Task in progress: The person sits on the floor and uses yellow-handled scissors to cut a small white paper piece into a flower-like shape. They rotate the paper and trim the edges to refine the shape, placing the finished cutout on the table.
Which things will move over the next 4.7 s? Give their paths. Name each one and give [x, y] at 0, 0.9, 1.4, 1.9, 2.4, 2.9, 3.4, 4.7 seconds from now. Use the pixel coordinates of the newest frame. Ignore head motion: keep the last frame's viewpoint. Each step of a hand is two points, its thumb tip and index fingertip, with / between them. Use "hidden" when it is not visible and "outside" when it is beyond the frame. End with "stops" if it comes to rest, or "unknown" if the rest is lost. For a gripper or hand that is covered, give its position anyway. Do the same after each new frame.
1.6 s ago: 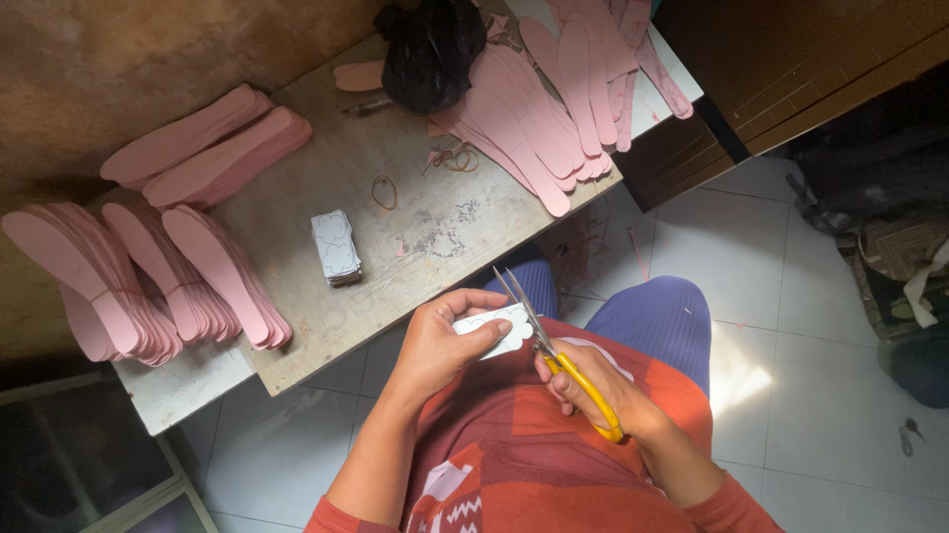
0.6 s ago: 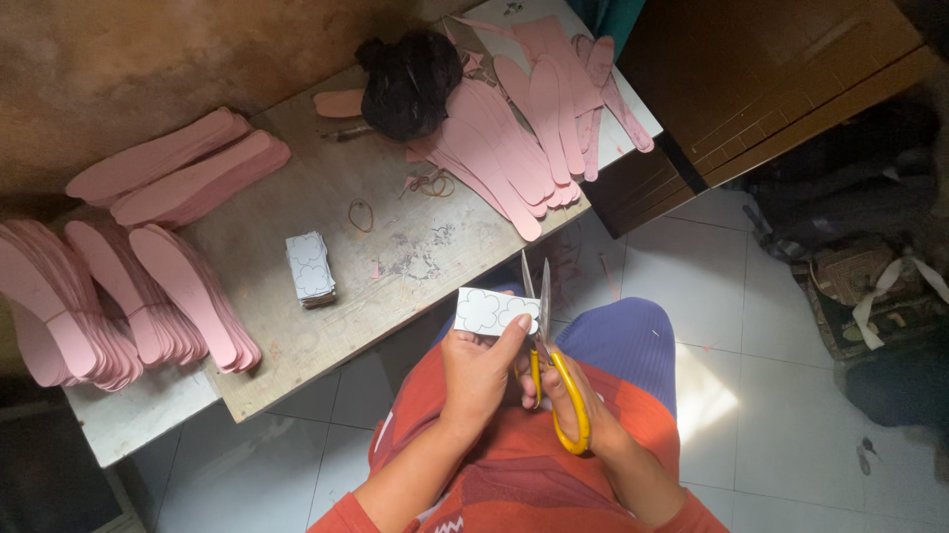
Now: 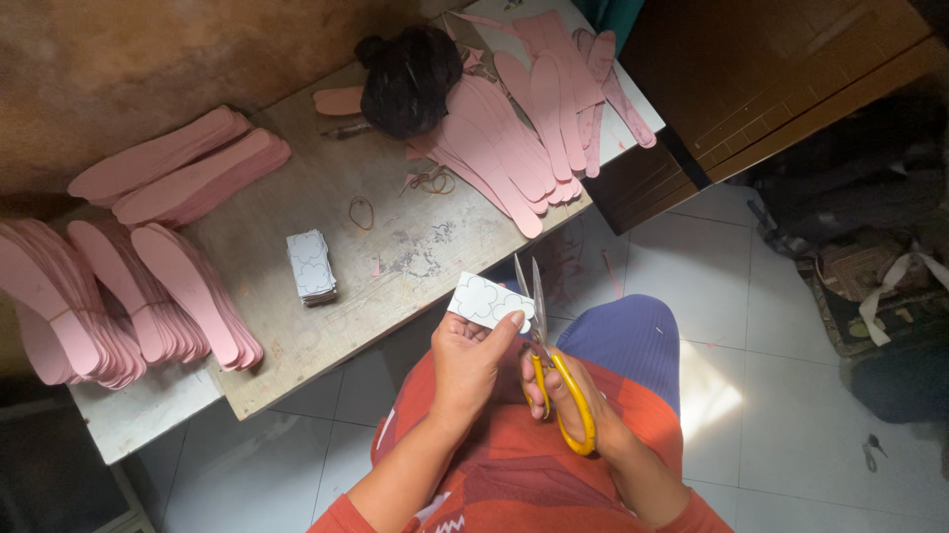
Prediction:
yellow-handled scissors: [543, 348] [542, 352] [539, 357] [539, 355] [538, 356] [538, 357] [537, 360] [534, 368]
white paper piece with flower outlines: [491, 303] [496, 300] [495, 288] [501, 292] [502, 288] [510, 292] [506, 292] [520, 297]
left hand: [515, 316]/[503, 297] [519, 321]/[510, 306] [506, 316]/[494, 291] [514, 321]/[501, 298] [505, 316]/[491, 288] [510, 317]/[498, 290] [504, 318]/[489, 285] [501, 321]/[485, 286]
right hand: [555, 377]/[527, 378] [558, 381]/[523, 375] [552, 382]/[528, 385] [552, 384]/[522, 378] [553, 387]/[528, 388] [551, 385]/[520, 381] [549, 387]/[527, 391] [545, 394]/[527, 396]

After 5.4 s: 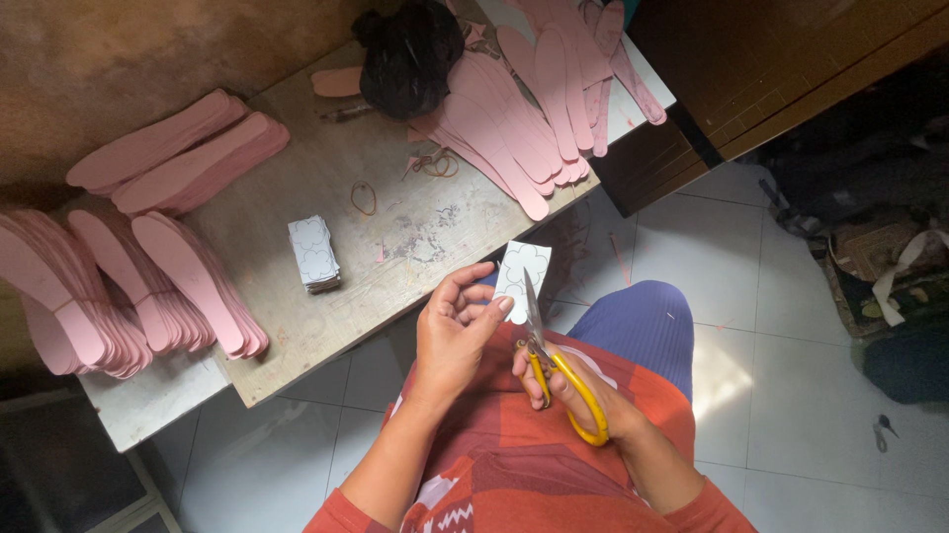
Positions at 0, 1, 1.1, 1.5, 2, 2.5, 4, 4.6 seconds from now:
white paper piece with flower outlines: [520, 280] [514, 304] [514, 307] [516, 312] [511, 306] [517, 313] [504, 297] [506, 289]
left hand: [505, 305]/[490, 271] [530, 319]/[532, 320] [532, 322]/[536, 325] [538, 322]/[541, 325] [529, 312]/[527, 308] [538, 324]/[533, 321] [517, 315]/[503, 287] [512, 310]/[497, 277]
right hand: [560, 380]/[521, 376] [577, 368]/[529, 367] [575, 370]/[532, 368] [568, 376]/[536, 363] [562, 378]/[534, 363] [571, 380]/[526, 335] [567, 378]/[542, 378] [559, 376]/[542, 381]

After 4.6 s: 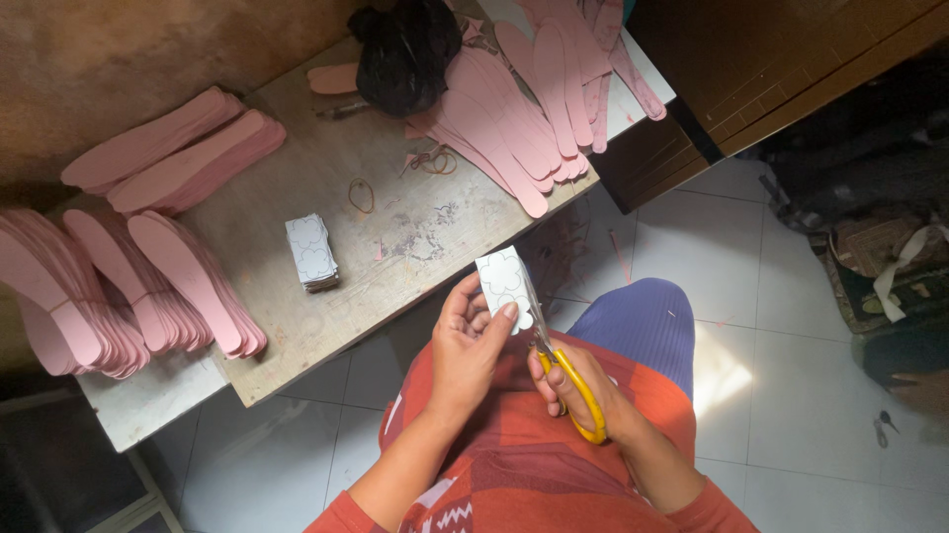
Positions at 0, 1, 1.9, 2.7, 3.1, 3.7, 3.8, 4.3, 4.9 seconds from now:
yellow-handled scissors: [546, 345] [543, 342] [549, 344] [507, 316] [447, 313] [442, 329] [446, 330] [456, 335] [470, 338]
white paper piece with flower outlines: [504, 287] [511, 289] [525, 291] [477, 254] [424, 253] [420, 266] [423, 268] [444, 278] [453, 291]
left hand: [510, 308]/[495, 275] [516, 315]/[500, 279] [521, 313]/[509, 286] [473, 288]/[456, 263] [420, 291]/[398, 261] [408, 300]/[381, 264] [409, 301]/[383, 264] [424, 305]/[398, 264] [423, 302]/[394, 263]
right hand: [557, 373]/[541, 379] [558, 371]/[539, 376] [561, 373]/[532, 367] [507, 351]/[499, 342] [448, 355]/[444, 332] [446, 366]/[451, 355] [449, 366]/[457, 356] [458, 372]/[449, 356] [477, 380]/[481, 369]

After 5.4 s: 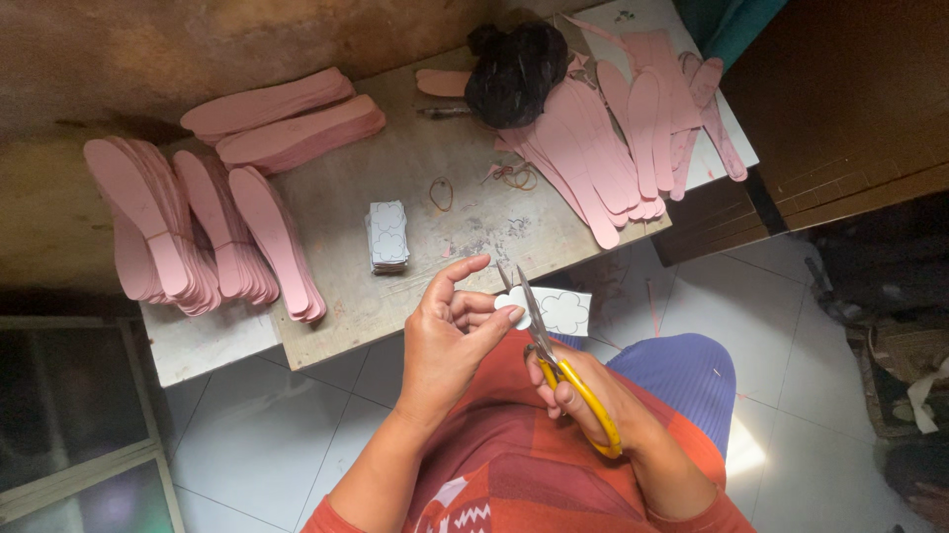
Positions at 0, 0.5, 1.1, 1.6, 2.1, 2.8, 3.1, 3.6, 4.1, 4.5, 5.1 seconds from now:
yellow-handled scissors: [546, 354] [549, 357] [551, 357] [552, 354] [562, 348] stops
white paper piece with flower outlines: [541, 309] [545, 316] [548, 319] [549, 308] [551, 294] [555, 294] [562, 301] [562, 301] [558, 299] [563, 306] [559, 307]
left hand: [512, 312]/[487, 262] [510, 311]/[484, 258] [517, 311]/[494, 262] [520, 316]/[503, 270] [544, 326]/[539, 327] [540, 315]/[538, 313] [550, 322]/[546, 332] [550, 324]/[547, 336] [540, 319]/[540, 313] [547, 327]/[546, 325] [533, 318]/[532, 311]
right hand: [562, 393]/[541, 383] [564, 392]/[554, 390] [565, 392]/[546, 386] [573, 387]/[542, 383] [589, 386]/[540, 376] [577, 384]/[541, 362] [582, 391]/[541, 348] [591, 391]/[536, 355] [582, 392]/[542, 366] [581, 390]/[537, 338] [584, 388]/[552, 380]

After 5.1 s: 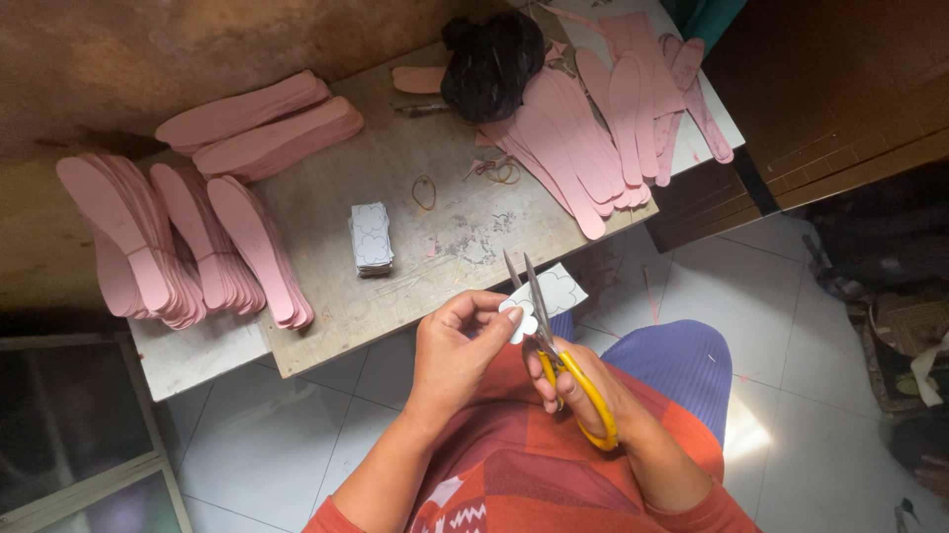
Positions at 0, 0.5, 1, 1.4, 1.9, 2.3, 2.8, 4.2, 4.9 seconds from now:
white paper piece with flower outlines: [540, 301] [535, 303] [541, 306] [540, 311] [533, 311] [532, 311] [533, 312] [524, 308] [515, 303]
left hand: [514, 313]/[514, 306] [505, 302]/[501, 288] [528, 323]/[518, 303] [525, 319]/[513, 293] [518, 315]/[506, 290] [520, 316]/[513, 295] [522, 317]/[515, 293] [528, 315]/[517, 293] [518, 317]/[499, 285]

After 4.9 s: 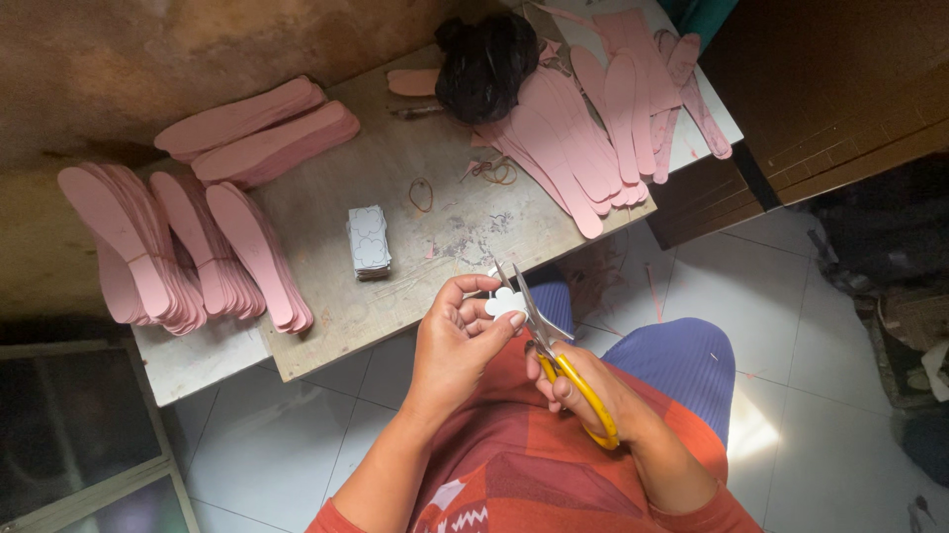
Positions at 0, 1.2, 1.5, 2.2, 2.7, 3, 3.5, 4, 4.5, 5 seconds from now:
white paper piece with flower outlines: [510, 303] [507, 304] [507, 306] [502, 307] [500, 309] [500, 309] [475, 289] [497, 303] [499, 306] [529, 311]
left hand: [514, 317]/[494, 286] [513, 314]/[501, 296] [513, 317]/[496, 289] [508, 320]/[491, 292] [504, 320]/[486, 291] [505, 321]/[488, 296] [481, 295]/[470, 285] [503, 311]/[492, 294] [502, 309]/[497, 299] [519, 318]/[513, 314]
right hand: [556, 384]/[536, 377] [551, 383]/[533, 379] [546, 382]/[528, 373] [547, 382]/[545, 384] [550, 383]/[552, 389] [543, 384]/[541, 385] [544, 378]/[524, 388] [528, 370]/[517, 358] [538, 370]/[529, 370] [558, 366]/[525, 371]

